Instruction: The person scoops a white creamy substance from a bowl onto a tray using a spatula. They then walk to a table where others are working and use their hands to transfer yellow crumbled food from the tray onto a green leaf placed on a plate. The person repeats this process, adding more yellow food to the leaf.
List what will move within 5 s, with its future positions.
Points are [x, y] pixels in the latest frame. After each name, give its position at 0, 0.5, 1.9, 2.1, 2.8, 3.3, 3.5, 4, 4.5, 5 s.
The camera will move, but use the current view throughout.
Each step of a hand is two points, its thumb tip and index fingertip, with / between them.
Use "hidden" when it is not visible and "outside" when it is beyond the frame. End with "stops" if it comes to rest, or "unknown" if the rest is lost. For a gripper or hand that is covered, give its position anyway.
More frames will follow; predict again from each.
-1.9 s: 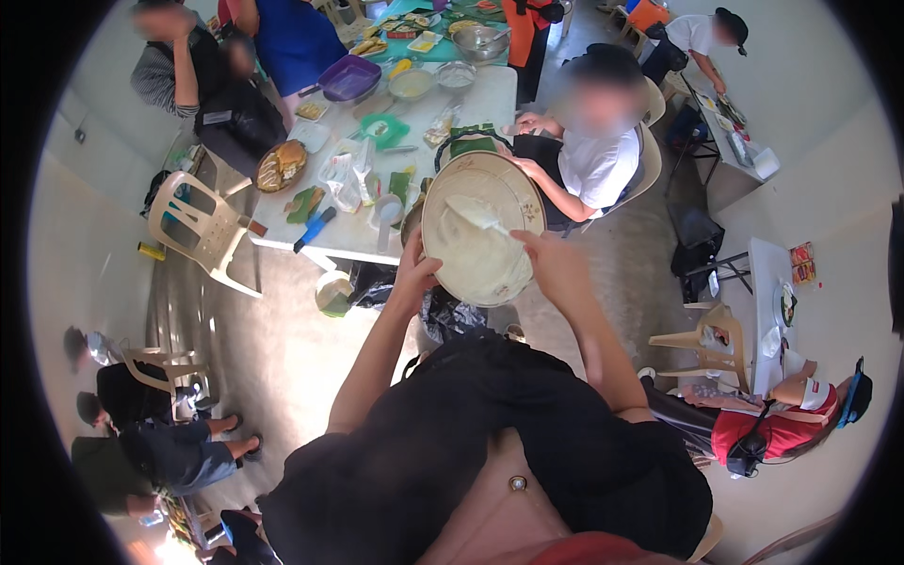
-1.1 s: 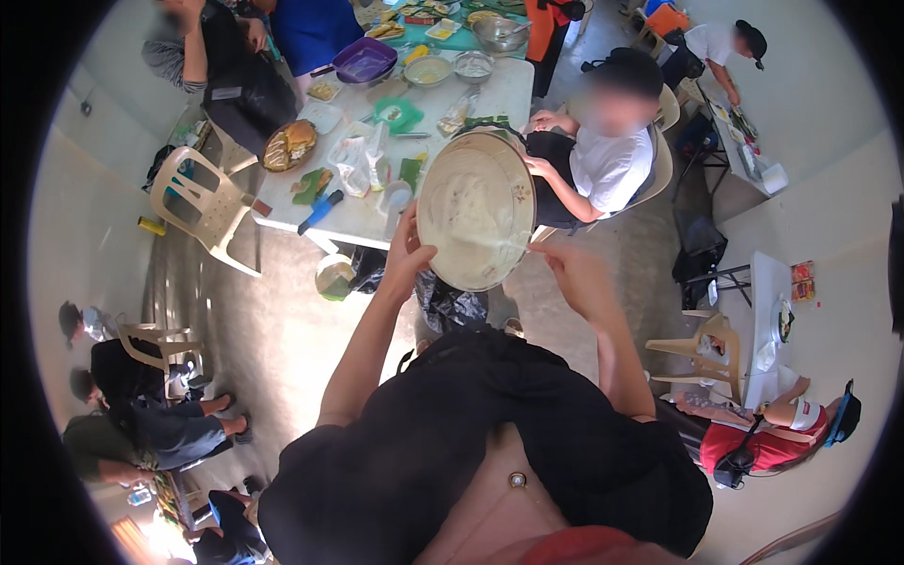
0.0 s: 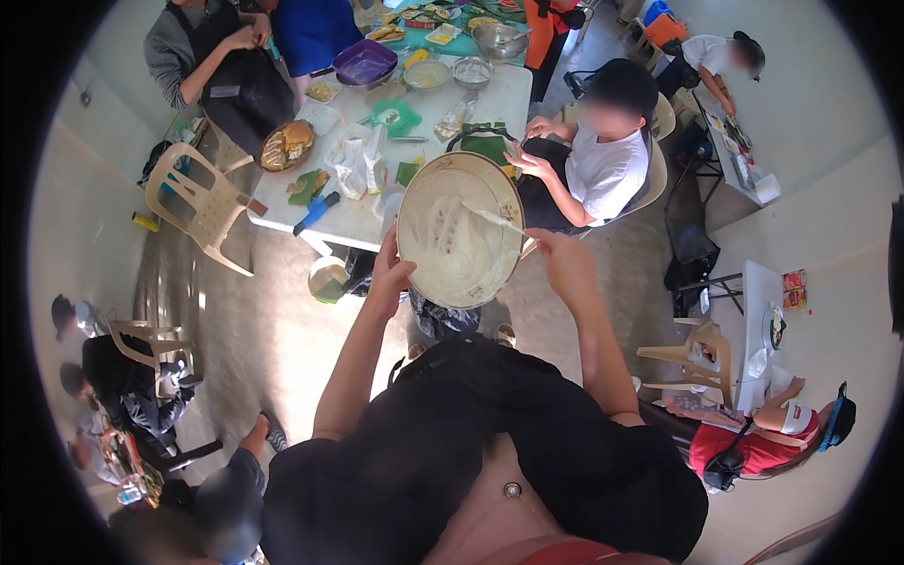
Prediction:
cream-colored bowl of white mixture: [459, 230] [469, 215] [492, 207] [483, 203] [474, 219] [480, 218] [479, 216] [485, 213] [501, 226] [526, 237]
white spatula: [504, 223] [516, 215] [528, 196] [526, 223] [487, 268] [486, 250] [481, 266] [506, 246] [540, 248] [580, 270]
left hand: [412, 267]/[406, 223] [422, 253]/[417, 212] [439, 251]/[425, 207] [430, 244]/[418, 204] [427, 245]/[420, 211] [431, 245]/[424, 206] [430, 241]/[424, 204] [431, 243]/[423, 209] [444, 255]/[446, 234] [464, 264]/[468, 249]
right hand: [542, 247]/[531, 236] [558, 238]/[548, 227] [573, 216]/[563, 204] [571, 239]/[557, 227] [519, 303]/[510, 285] [526, 282]/[514, 263] [528, 291]/[514, 274] [555, 267]/[540, 255] [576, 264]/[568, 250] [603, 230]/[588, 220]

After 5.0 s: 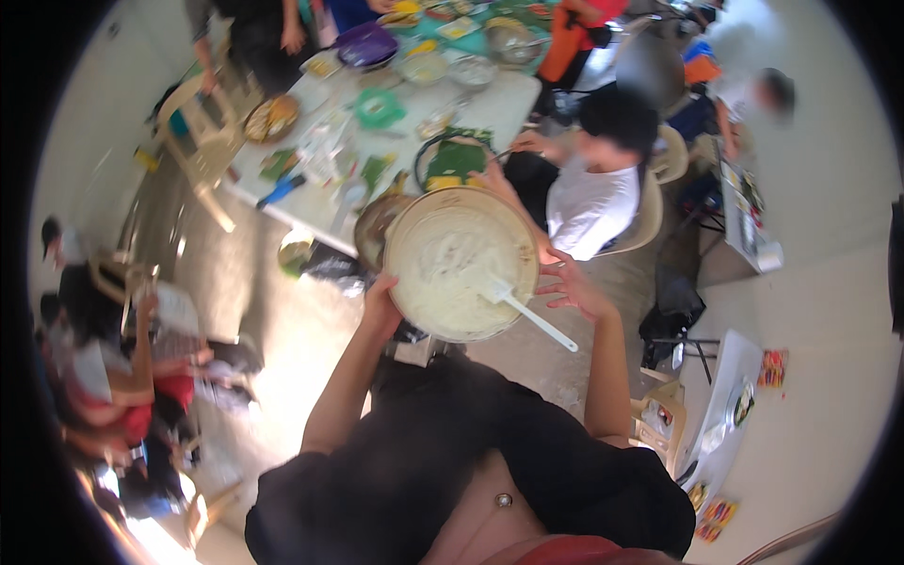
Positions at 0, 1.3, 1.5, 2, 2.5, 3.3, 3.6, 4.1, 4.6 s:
cream-colored bowl of white mixture: [460, 264] [171, 334] [134, 348] [96, 371] [92, 375] [97, 375] hidden hidden hidden
white spatula: [523, 309] [230, 313] [176, 318] [114, 349] [103, 361] hidden hidden hidden hidden
left hand: [395, 277]/[409, 261] [165, 399]/[174, 386] [162, 433]/[165, 421] [152, 458]/[156, 454] [128, 451]/[134, 451] [137, 464]/[142, 463] [171, 488]/[179, 489] [258, 504]/[277, 499] [346, 463]/[361, 437]
right hand: [559, 272]/[550, 255] [217, 296]/[213, 292] [163, 309]/[163, 312] [109, 349]/[111, 346] [101, 360]/[103, 363] [109, 362]/[114, 369] [133, 463]/[137, 468] [248, 556]/[254, 555] [390, 554]/[397, 545]

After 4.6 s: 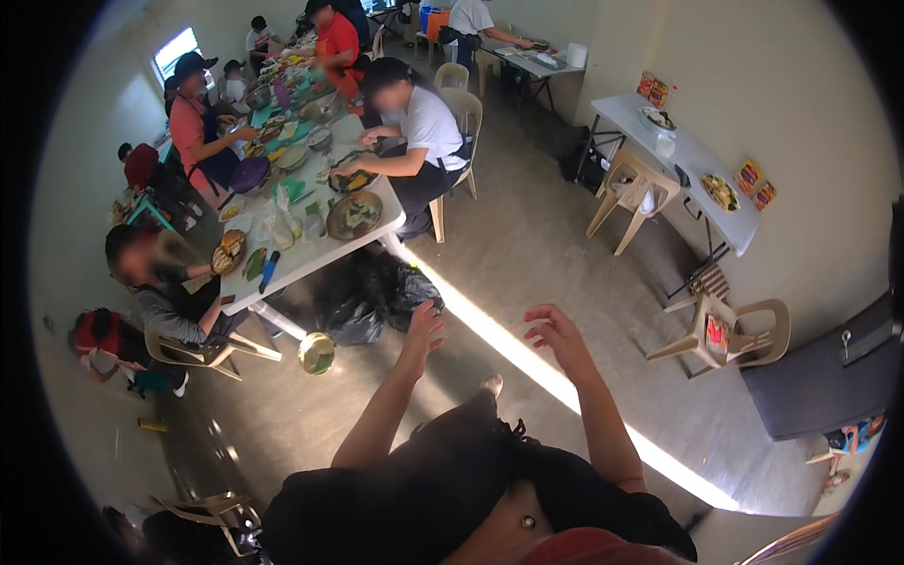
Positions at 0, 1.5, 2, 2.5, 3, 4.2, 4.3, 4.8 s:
left hand: [438, 317]/[432, 303] [478, 69]/[469, 74] [451, 50]/[442, 57] [418, 35]/[411, 41] [400, 26]/[400, 29] [373, 18]/[372, 21] stops
right hand: [538, 328]/[532, 316] [538, 59]/[532, 62] [493, 38]/[489, 42] [458, 20]/[454, 24] [424, 23]/[421, 26] [404, 11]/[403, 13] stops

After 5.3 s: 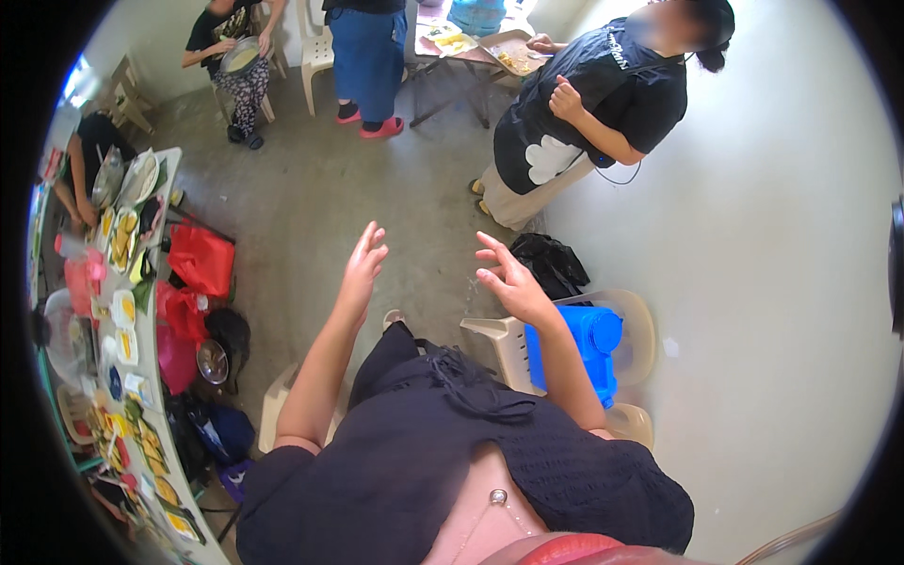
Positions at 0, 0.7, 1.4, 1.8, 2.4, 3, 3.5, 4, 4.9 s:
tan rectangular tray: [513, 52] [513, 52] [513, 52] [513, 52] [513, 52] [513, 52] [513, 52] [513, 52] [484, 64]
metal spoon: hidden hidden [533, 58] [533, 58] [533, 58] [533, 58] [533, 58] [533, 58] [514, 63]
yellow crumbled food: [517, 65] [517, 65] [517, 65] [517, 65] [517, 65] [517, 65] [517, 65] [517, 65] [478, 92]
left hand: [383, 247]/[375, 226] [479, 142]/[464, 117] [512, 71]/[497, 54] [461, 74]/[451, 67] [440, 66]/[429, 64] [440, 59]/[431, 60] [439, 66]/[430, 73] [442, 89]/[437, 95] [422, 97]/[415, 101]
right hand: [481, 272]/[485, 234] [522, 161]/[514, 150] [543, 108]/[536, 107] [527, 87]/[516, 89] [508, 84]/[498, 85] [502, 81]/[494, 81] [488, 92]/[483, 97] [505, 91]/[502, 104] [498, 129]/[497, 131]

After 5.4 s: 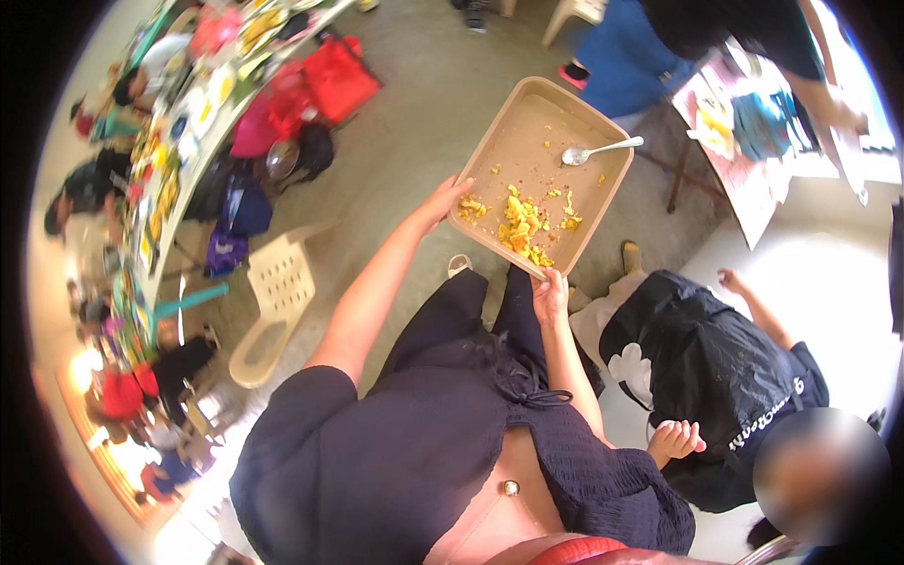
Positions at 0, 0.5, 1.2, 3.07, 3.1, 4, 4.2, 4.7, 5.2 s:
tan rectangular tray: [541, 177] [279, 234] [166, 411] [150, 430] [150, 429] [179, 396] [188, 386] [186, 377] [184, 368]
metal spoon: [599, 150] [281, 154] [148, 347] [162, 405] [163, 407] [216, 423] [219, 408] [227, 375] [250, 389]
yellow crumbled food: [524, 225] [332, 265] [203, 402] [173, 438] [173, 438] [198, 408] [204, 399] [199, 394] [195, 389]
left hand: [473, 178]/[469, 173] [307, 287]/[308, 274] [245, 420]/[248, 414] [182, 429]/[184, 416] [181, 429]/[184, 416] [189, 379]/[195, 364] [198, 364]/[206, 351] unknown
right hand: [549, 269]/[552, 258] [377, 128]/[347, 119] [179, 295]/[177, 299] [181, 402]/[177, 398] [183, 404]/[179, 400] [228, 427]/[230, 416] [230, 411]/[234, 404] [232, 374]/[238, 372] [272, 399]/[276, 390]

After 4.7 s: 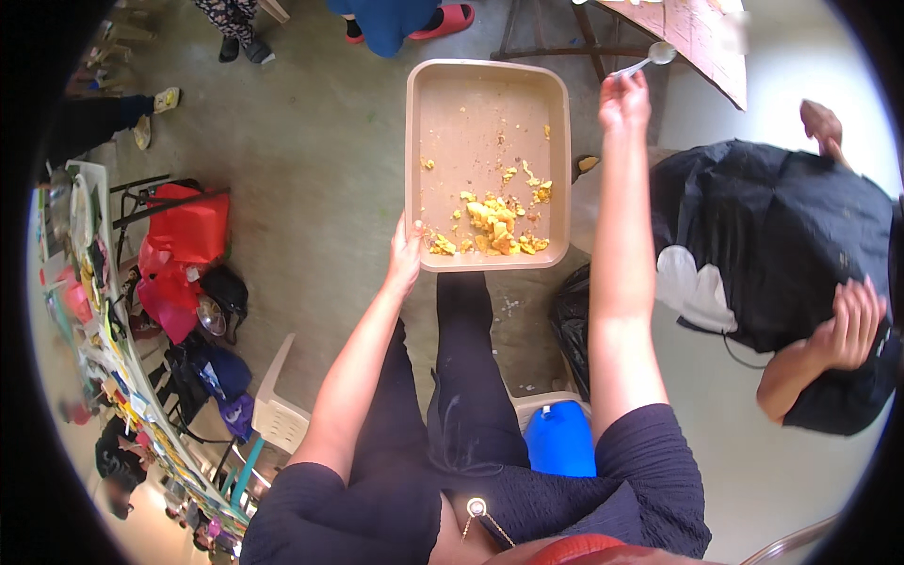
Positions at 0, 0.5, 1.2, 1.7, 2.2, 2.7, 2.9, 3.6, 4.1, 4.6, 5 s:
tan rectangular tray: [481, 161] [474, 161] [434, 210] [460, 273] [464, 418] [419, 523] [387, 540] outside outside outside outside
metal spoon: [643, 64] [682, 54] hidden hidden hidden hidden hidden hidden hidden hidden hidden
yellow crumbled food: [491, 222] [493, 220] [500, 236] [530, 215] [460, 337] [441, 477] [390, 518] [375, 560] outside outside outside
right hand: [625, 77]/[634, 69] [661, 92]/[651, 91] [491, 178]/[464, 194] [517, 205]/[517, 234] [519, 340]/[526, 358] [443, 495]/[453, 501] [413, 506]/[421, 510] [373, 559]/[379, 558] outside outside outside

